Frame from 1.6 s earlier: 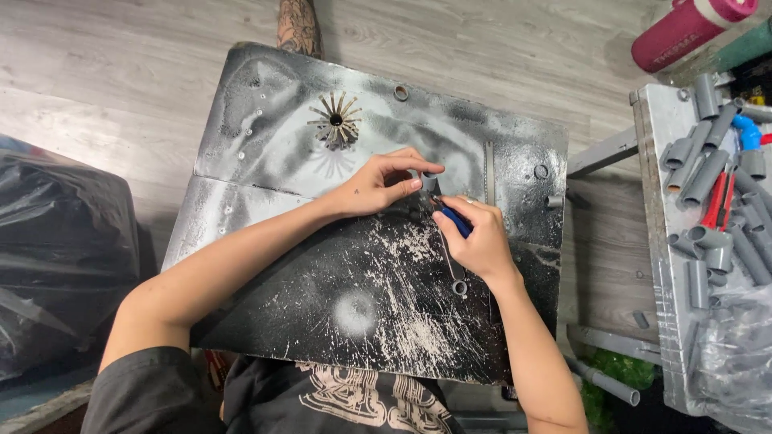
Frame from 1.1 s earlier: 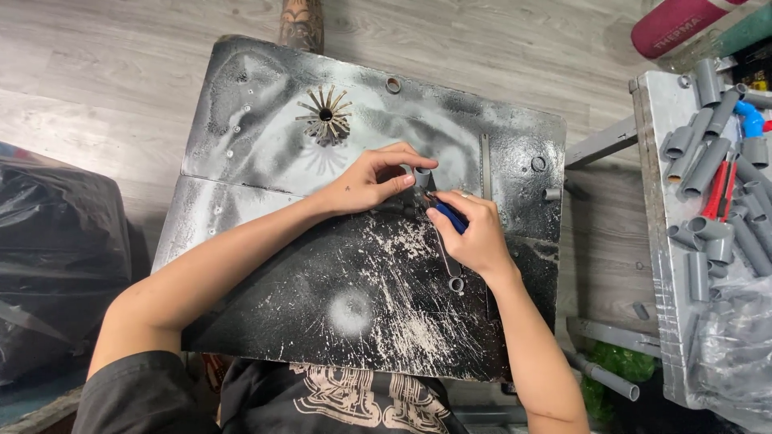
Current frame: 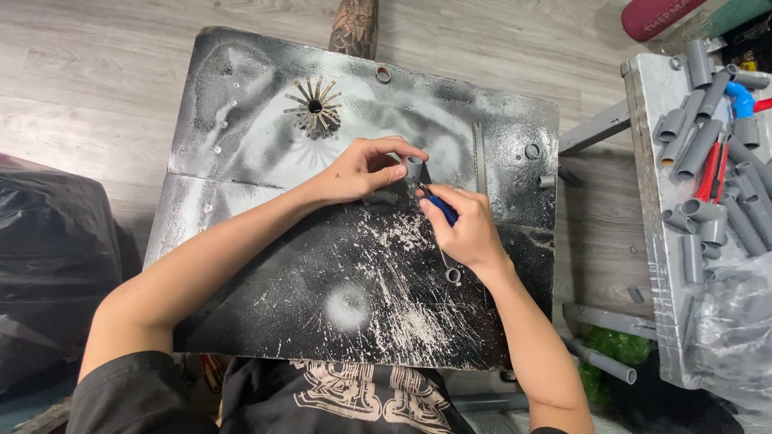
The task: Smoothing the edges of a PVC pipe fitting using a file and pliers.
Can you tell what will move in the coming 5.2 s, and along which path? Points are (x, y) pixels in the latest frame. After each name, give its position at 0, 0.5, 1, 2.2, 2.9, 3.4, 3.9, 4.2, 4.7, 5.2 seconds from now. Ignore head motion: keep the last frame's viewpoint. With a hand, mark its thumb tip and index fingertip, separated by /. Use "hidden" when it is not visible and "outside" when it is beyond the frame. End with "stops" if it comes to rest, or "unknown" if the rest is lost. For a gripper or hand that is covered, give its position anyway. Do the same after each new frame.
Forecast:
small gray PVC pipe fitting: (415, 170) (414, 168) (414, 169) (412, 165) (411, 162) (407, 155) (410, 155) (408, 157) (403, 160) (396, 162)
blue-handled cutting pliers: (438, 206) (438, 206) (438, 206) (437, 204) (438, 200) (446, 190) (446, 190) (444, 194) (480, 178) (482, 182)
left hand: (408, 169)/(426, 157) (407, 171)/(425, 158) (406, 172)/(425, 158) (406, 170)/(418, 151) (407, 172)/(416, 152) (402, 162)/(412, 144) (402, 161)/(414, 142) (403, 155)/(416, 136) (396, 161)/(413, 145) (410, 181)/(413, 156)
right hand: (423, 200)/(417, 195) (421, 200)/(419, 198) (419, 201)/(416, 197) (421, 196)/(422, 190) (424, 196)/(421, 189) (434, 186)/(432, 181) (429, 186)/(432, 178) (434, 182)/(442, 170) (473, 183)/(485, 159) (455, 190)/(454, 181)

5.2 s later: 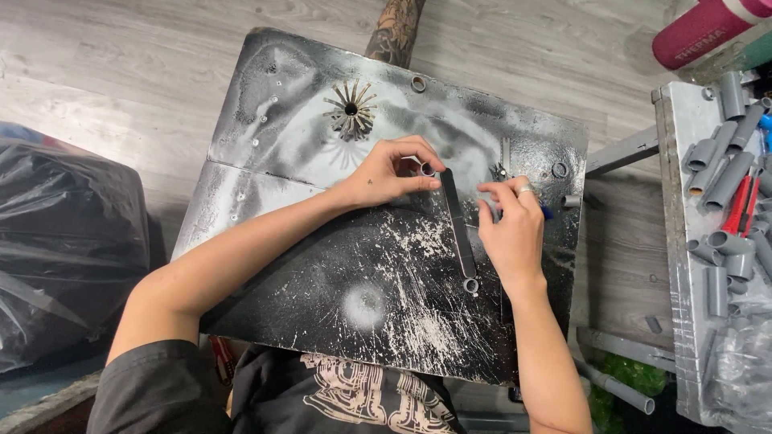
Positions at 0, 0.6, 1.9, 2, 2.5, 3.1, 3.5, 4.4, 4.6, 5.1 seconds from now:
small gray PVC pipe fitting: (428, 169) (423, 161) (441, 162) (441, 158) (436, 159) (436, 153) stops
blue-handled cutting pliers: (511, 193) (509, 192) (534, 167) stops
long metal file with black handle: (505, 157) (505, 157) (499, 196) (506, 184) (432, 194) (430, 193) (425, 196) stops
left hand: (440, 187)/(445, 163) (426, 171)/(433, 154) (435, 171)/(443, 148) (433, 162)/(444, 146) (431, 164)/(441, 149) (431, 156)/(445, 144) (430, 154)/(445, 145) stops
right hand: (483, 199)/(482, 191) (501, 224)/(518, 231) (507, 207)/(511, 200) (515, 193)/(514, 184) (462, 207)/(459, 198) (461, 209)/(458, 200) (458, 212)/(455, 202) stops

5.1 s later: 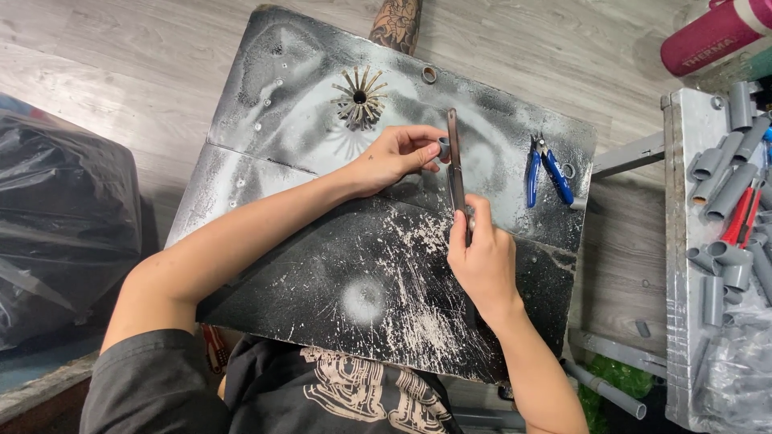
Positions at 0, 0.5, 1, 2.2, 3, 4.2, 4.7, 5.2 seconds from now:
small gray PVC pipe fitting: (443, 149) (445, 151) (445, 154) (450, 167) (447, 157) (447, 156) (442, 144) (443, 150)
blue-handled cutting pliers: (544, 169) (544, 169) (544, 169) (544, 169) (544, 169) (540, 167) (498, 181) (461, 212)
long metal file with black handle: (458, 199) (463, 199) (468, 199) (469, 198) (459, 198) (481, 210) stops
left hand: (438, 146)/(453, 139) (442, 151)/(453, 141) (444, 156)/(453, 146) (449, 174)/(453, 160) (443, 160)/(455, 149) (447, 163)/(454, 144) (432, 133)/(447, 142) (433, 135)/(454, 138)
right hand: (462, 211)/(460, 200) (464, 210)/(459, 197) (461, 208)/(457, 195) (466, 204)/(461, 192) (464, 206)/(460, 196) (521, 191)/(545, 183) (513, 205)/(505, 170) (471, 220)/(442, 197)

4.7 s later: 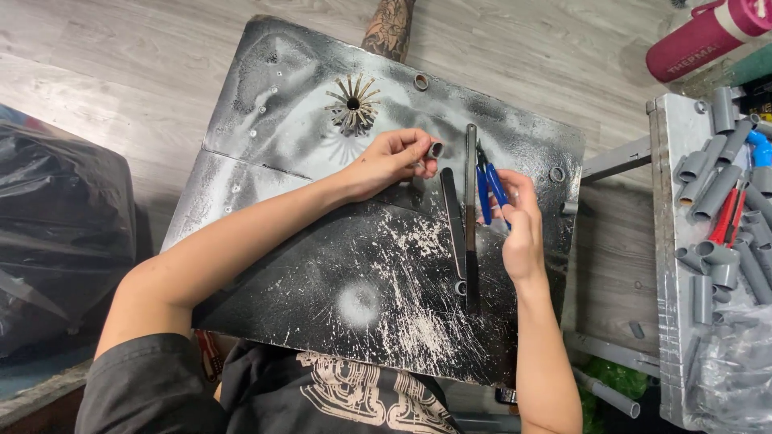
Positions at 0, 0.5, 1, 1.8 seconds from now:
small gray PVC pipe fitting: (434, 148) (435, 153) (440, 166) (442, 169)
blue-handled cutting pliers: (489, 183) (453, 214) stops
left hand: (424, 137)/(439, 146) (426, 140)/(446, 142) (433, 159)/(451, 157) (434, 173)/(455, 154)
right hand: (504, 207)/(495, 173) (463, 222)/(435, 199) (454, 214)/(431, 205) (451, 218)/(434, 205)

